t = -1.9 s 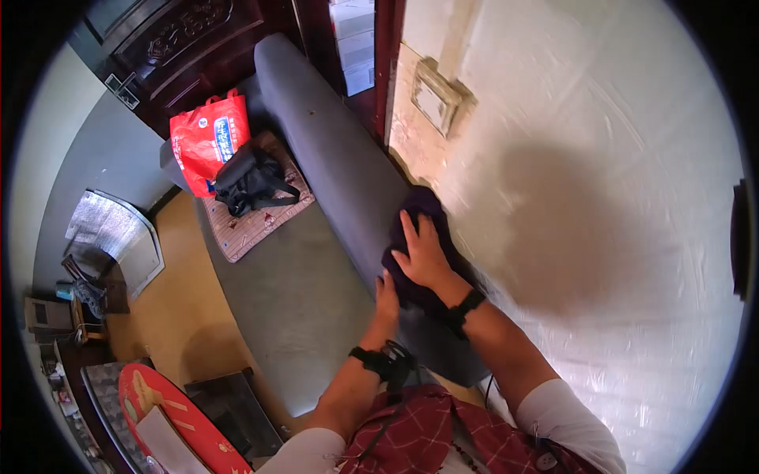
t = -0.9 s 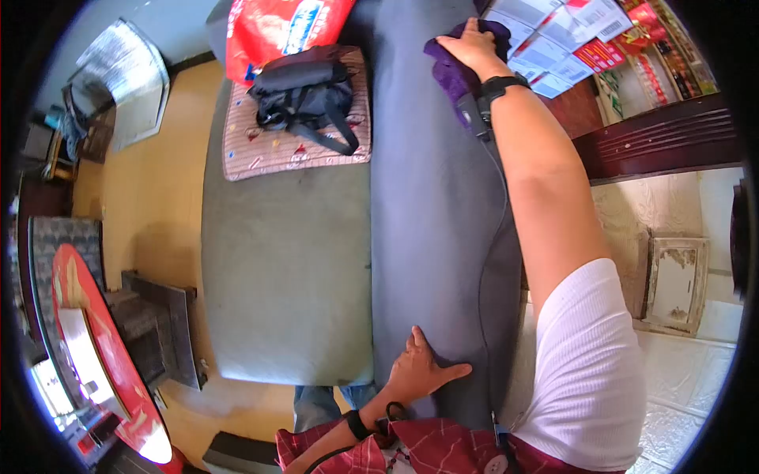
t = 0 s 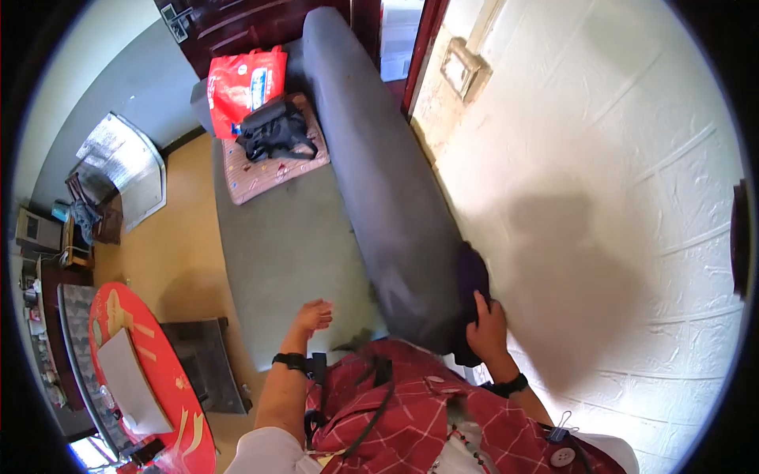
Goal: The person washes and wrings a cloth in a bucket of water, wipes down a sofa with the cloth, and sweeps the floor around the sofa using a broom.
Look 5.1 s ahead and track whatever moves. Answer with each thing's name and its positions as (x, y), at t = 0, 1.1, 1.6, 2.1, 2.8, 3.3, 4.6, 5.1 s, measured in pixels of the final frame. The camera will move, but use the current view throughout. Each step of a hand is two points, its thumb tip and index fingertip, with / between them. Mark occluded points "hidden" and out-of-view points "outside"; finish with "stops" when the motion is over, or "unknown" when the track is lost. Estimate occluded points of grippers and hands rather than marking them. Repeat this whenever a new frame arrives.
purple cloth: (472, 290) (390, 342) (262, 384) (270, 311) (220, 300) (260, 360) (161, 206) (178, 182)
left hand: (330, 301)/(328, 302) (233, 412)/(229, 404) (226, 452)/(230, 451) (260, 455)/(261, 455) (251, 448)/(253, 446) (194, 442)/(193, 435) (109, 294)/(110, 293) (102, 206)/(106, 205)
right hand: (476, 321)/(479, 291) (379, 369)/(382, 340) (268, 384)/(262, 365) (264, 308)/(267, 296) (224, 298)/(226, 290) (254, 350)/(259, 343) (160, 206)/(166, 197) (175, 171)/(184, 168)

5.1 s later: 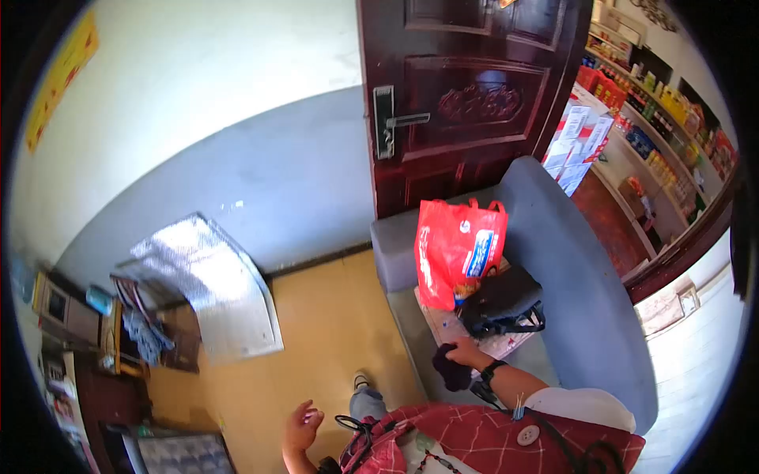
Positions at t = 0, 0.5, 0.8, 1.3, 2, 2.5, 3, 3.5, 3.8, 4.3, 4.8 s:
purple cloth: (452, 367) (449, 302) (458, 301) (437, 309) (406, 315) (406, 299) (403, 299) (413, 283) (416, 293) (394, 251) (417, 242)
long grey sofa with grey-green seat: (540, 326) (540, 326) (540, 326) (540, 326) (545, 306) (543, 281) (549, 285) (554, 311) (550, 311) (550, 277) (558, 276)
left hand: (321, 413)/(311, 403) (352, 218)/(356, 214) (415, 189)/(413, 195) (438, 211)/(434, 216) (429, 210)/(430, 216) (420, 204)/(419, 213) (426, 208)/(422, 215) (443, 211)/(438, 215) (444, 211)/(440, 218) (438, 206)/(435, 212) (502, 168)/(499, 171)
right hand: (447, 355)/(448, 348) (456, 307)/(463, 300) (461, 293)/(468, 286) (425, 307)/(437, 315) (393, 314)/(402, 326) (401, 299)/(411, 310) (401, 298)/(409, 308) (403, 282)/(410, 295) (405, 287)/(411, 301) (388, 247)/(396, 259) (411, 234)/(413, 249)

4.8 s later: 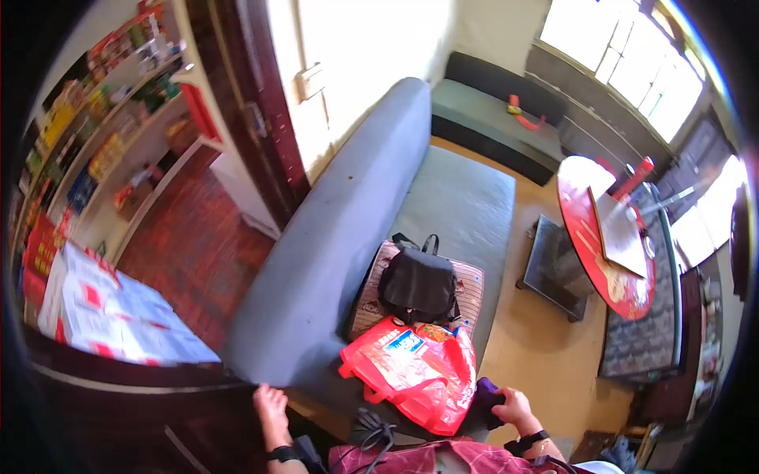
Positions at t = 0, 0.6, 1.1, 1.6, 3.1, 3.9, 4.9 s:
purple cloth: (489, 399) (464, 361) (495, 291) (426, 177) (344, 154) (333, 178) (394, 100)
long grey sofa with grey-green seat: (391, 243) (399, 194) (415, 160) (405, 138) (408, 134) (408, 134) (411, 141)
left hand: (264, 387)/(270, 390) (213, 329)/(229, 328) (310, 216)/(300, 221) (331, 186)/(321, 191) (313, 186)/(307, 191) (308, 183)/(307, 195) (326, 187)/(326, 192)
right hand: (496, 408)/(498, 395) (478, 377)/(478, 360) (506, 292)/(503, 278) (449, 177)/(439, 169) (331, 172)/(328, 168) (338, 186)/(329, 174) (402, 104)/(404, 105)

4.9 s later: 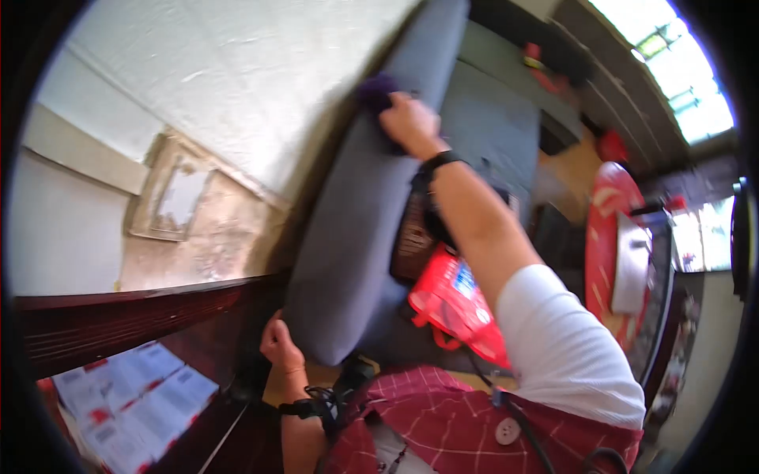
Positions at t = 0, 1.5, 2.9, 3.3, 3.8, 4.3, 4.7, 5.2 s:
purple cloth: (379, 97) (443, 277) (602, 426) (636, 401) (650, 378) (652, 369) (653, 365) (663, 352)
long grey sofa with grey-green seat: (409, 190) (461, 228) (377, 140) stops
left hand: (277, 320)/(279, 313) (388, 403)/(382, 404) (605, 418)/(600, 404) (641, 399)/(639, 397) (656, 373)/(654, 372) (658, 363)/(654, 365) (657, 362)/(654, 361) (665, 353)/(664, 347)
right hand: (396, 109)/(398, 106) (463, 308)/(469, 280) (608, 435)/(615, 422) (631, 415)/(640, 407) (620, 418)/(618, 416) (641, 392)/(633, 391) (639, 386)/(632, 383) (655, 372)/(655, 370)

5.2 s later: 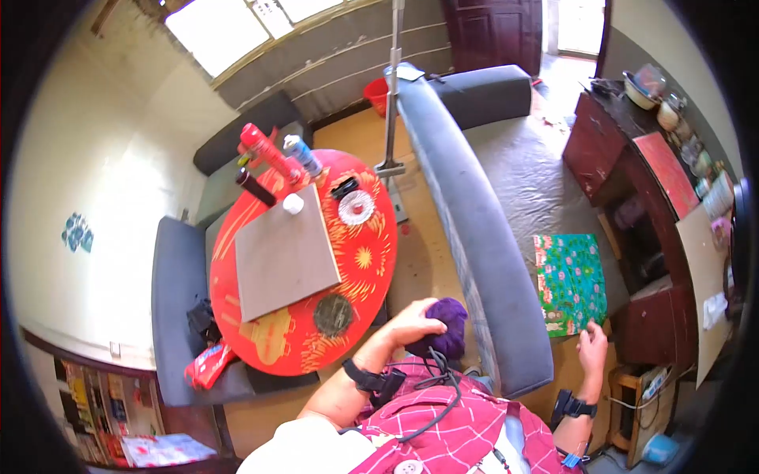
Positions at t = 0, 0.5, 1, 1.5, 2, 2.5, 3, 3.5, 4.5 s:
purple cloth: (442, 328) (298, 270) (265, 240) (279, 159) (265, 176) (272, 172) (275, 152) (280, 137) (299, 82)
flat mop with metal pole: (393, 83) (393, 83) (393, 83) (393, 83) (367, 89) (315, 81) (303, 84) (286, 54) (347, 52)
left hand: (442, 329)/(448, 311) (296, 270)/(302, 251) (255, 244)/(261, 231) (270, 157)/(269, 164) (262, 174)/(262, 177) (265, 168)/(271, 179) (267, 148)/(271, 160) (276, 133)/(281, 142) (297, 80)/(299, 85)
right hand: (583, 332)/(587, 325) (475, 229)/(474, 221) (401, 154)/(400, 151) (410, 55)/(426, 53) (368, 60)/(369, 62) (305, 70)/(307, 72) (290, 75)/(293, 76) (278, 40)/(284, 43) (346, 33)/(347, 33)

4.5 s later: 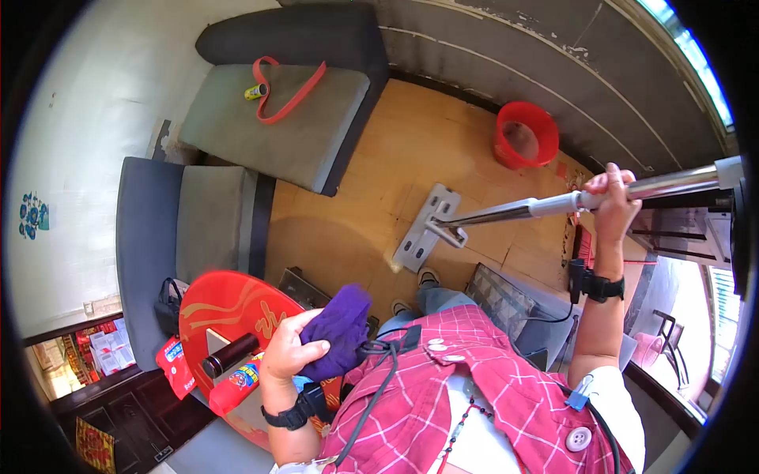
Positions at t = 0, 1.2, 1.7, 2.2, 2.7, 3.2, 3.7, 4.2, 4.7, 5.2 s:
purple cloth: (337, 332) (352, 213) (362, 190) (355, 198) (362, 263) (355, 208) (388, 157) (470, 88) (484, 65) (573, 85)
flat mop with metal pole: (551, 205) (476, 70) (473, 127) (470, 124) (444, 116) (470, 23) outside outside outside outside
left hand: (328, 346)/(336, 314) (350, 204)/(353, 201) (353, 185)/(346, 176) (341, 197)/(340, 198) (349, 252)/(348, 258) (353, 208)/(347, 214) (377, 144)/(372, 145) (461, 82)/(452, 82) (492, 60)/(488, 64) (586, 86)/(585, 88)
right hand: (610, 166)/(611, 181) (544, 10)/(546, 14) (530, 94)/(532, 96) (507, 91)/(509, 93) (492, 51)/(492, 53) outside outside outside outside (599, 84)/(576, 87)

